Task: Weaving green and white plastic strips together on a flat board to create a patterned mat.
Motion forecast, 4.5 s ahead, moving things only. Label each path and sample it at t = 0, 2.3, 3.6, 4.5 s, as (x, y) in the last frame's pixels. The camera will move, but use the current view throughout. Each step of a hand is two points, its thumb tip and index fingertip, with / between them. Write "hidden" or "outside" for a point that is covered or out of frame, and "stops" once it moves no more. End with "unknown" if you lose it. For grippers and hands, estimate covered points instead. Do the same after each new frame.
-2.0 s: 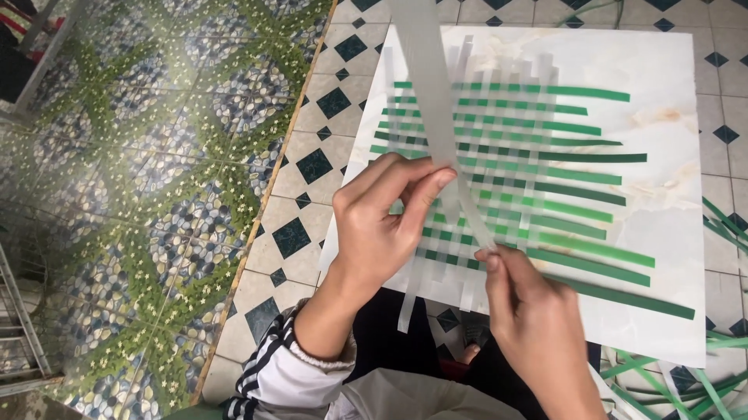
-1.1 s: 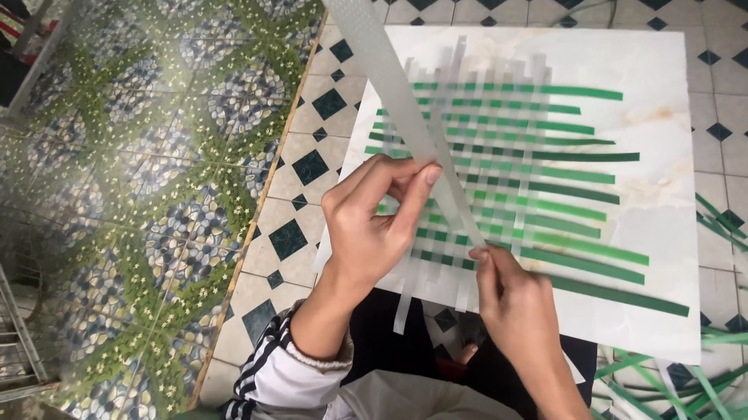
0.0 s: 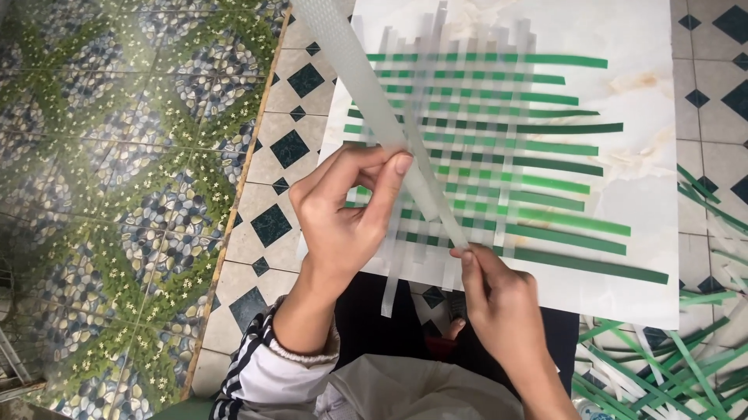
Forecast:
long translucent white plastic strip: (369, 99) (419, 217) (432, 215) (427, 219)
left hand: (403, 162)/(398, 159) (426, 218)/(432, 208) (430, 220)/(434, 210) (426, 225)/(431, 215)

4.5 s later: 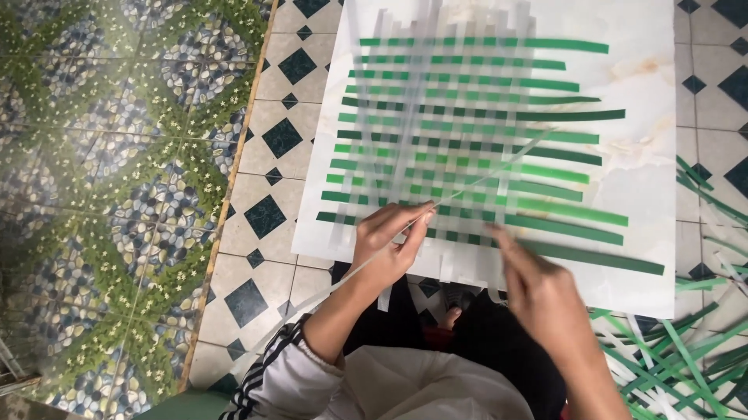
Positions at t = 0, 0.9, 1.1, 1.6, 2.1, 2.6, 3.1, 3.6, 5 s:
short translucent white plastic strip: hidden hidden (431, 201) (455, 197) (468, 175) (412, 194) (473, 195) (399, 217) (533, 176)
right hand: (509, 267)/(492, 226) (515, 250)/(501, 209) (496, 268)/(475, 225) (507, 257)/(484, 216) (520, 240)/(510, 205) (496, 271)/(476, 237) (514, 270)/(496, 229) (493, 289)/(481, 251) (563, 237)/(552, 201)

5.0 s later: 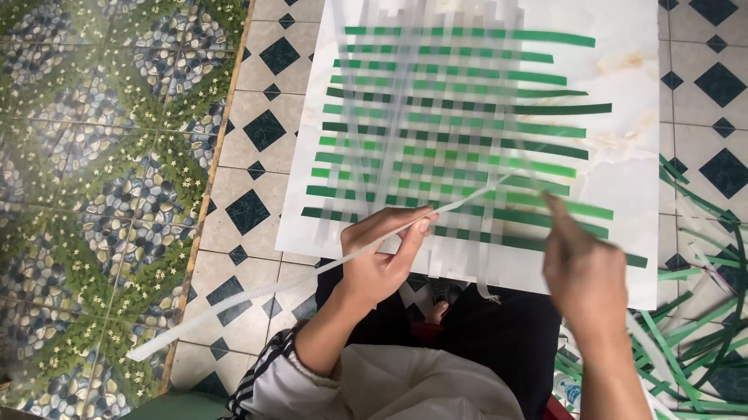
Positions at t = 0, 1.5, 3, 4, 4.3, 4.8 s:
long translucent white plastic strip: (421, 219) (409, 220) (451, 224) (445, 228) stops
short translucent white plastic strip: (524, 173) (529, 174) hidden (460, 243) (485, 236) (530, 224)
left hand: (425, 224)/(428, 208) (411, 228)/(417, 210) (447, 234)/(456, 218) stops
right hand: (553, 235)/(543, 198) (553, 259)/(546, 218) (470, 337)/(447, 282) (545, 308)/(534, 261) (532, 318)/(520, 270) (551, 307)/(539, 256)

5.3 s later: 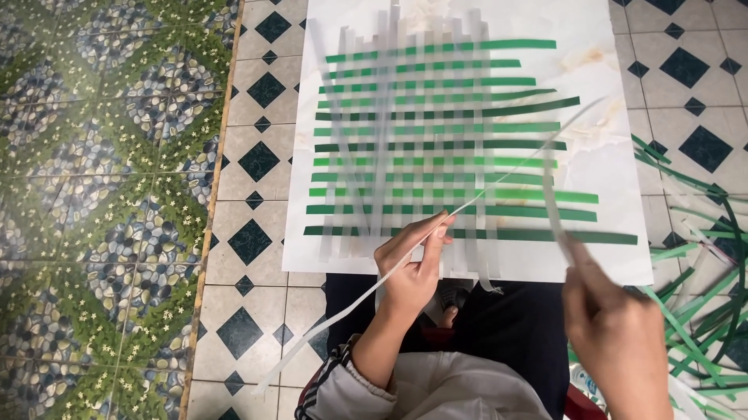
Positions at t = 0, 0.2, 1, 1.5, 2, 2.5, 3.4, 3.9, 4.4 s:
long translucent white plastic strip: (441, 224) (441, 224) (431, 226) (421, 214) (413, 215) (420, 221) stops
short translucent white plastic strip: (550, 198) (539, 206) (604, 168) (567, 173) (508, 215) (457, 252) (497, 215) (500, 192) (615, 182)
left hand: (443, 230)/(445, 214) (444, 230)/(446, 214) (438, 231)/(439, 213) (422, 223)/(425, 207) (413, 223)/(417, 209) (423, 227)/(425, 212) stops
right hand: (567, 282)/(557, 243) (564, 286)/(551, 242) (623, 273)/(618, 238) (587, 281)/(582, 266) (561, 290)/(550, 297) (533, 307)/(515, 267) (568, 287)/(557, 251) (581, 261)/(571, 229) (616, 260)/(611, 227)

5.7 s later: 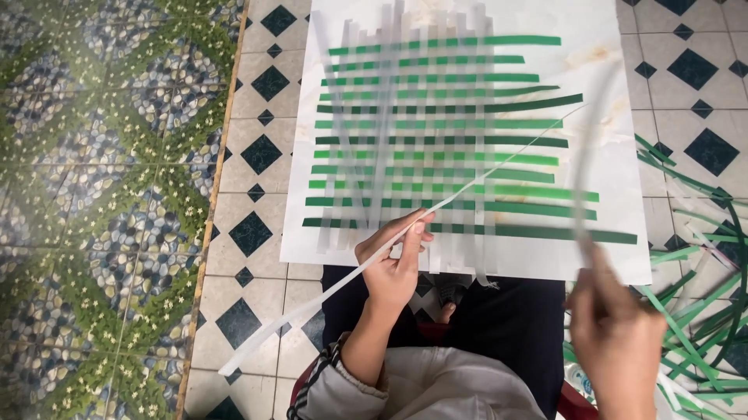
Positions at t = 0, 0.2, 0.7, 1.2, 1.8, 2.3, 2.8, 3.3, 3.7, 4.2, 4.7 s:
short translucent white plastic strip: (583, 163) (401, 301) (561, 199) (560, 194) (572, 173) (536, 170) (440, 292) (470, 243) (534, 207) (551, 186) (527, 186)
left hand: (420, 227)/(423, 211) (422, 224)/(426, 209) (421, 225)/(422, 208) (425, 227)/(426, 210) (428, 228)/(430, 212) (431, 232)/(435, 216) stops
right hand: (577, 287)/(569, 252) (504, 329)/(474, 296) (585, 272)/(581, 240) (599, 270)/(596, 245) (594, 273)/(592, 248) (546, 283)/(545, 255) (510, 320)/(501, 309) (540, 307)/(523, 268) (592, 279)/(581, 246) (596, 273)/(595, 244) (563, 282)/(560, 257)

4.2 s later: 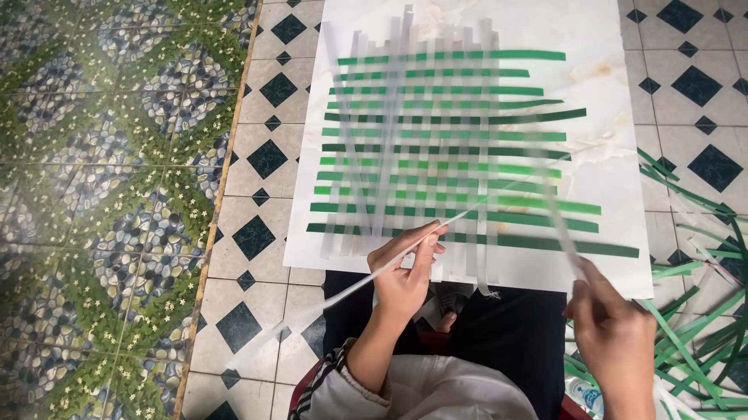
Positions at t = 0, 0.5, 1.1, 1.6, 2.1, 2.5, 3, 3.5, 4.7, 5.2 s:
short translucent white plastic strip: (550, 198) (527, 198) (637, 195) (428, 302) (448, 294) (524, 236) (488, 210) (560, 181) (557, 219) (501, 222)
right hand: (594, 286)/(594, 256) (562, 294)/(558, 269) (615, 295)/(614, 275) (528, 341)/(515, 334) (536, 341)/(518, 301) (578, 322)/(568, 281) (563, 304)/(561, 273) (576, 292)/(573, 270) (599, 296)/(600, 264) (565, 302)/(563, 270)

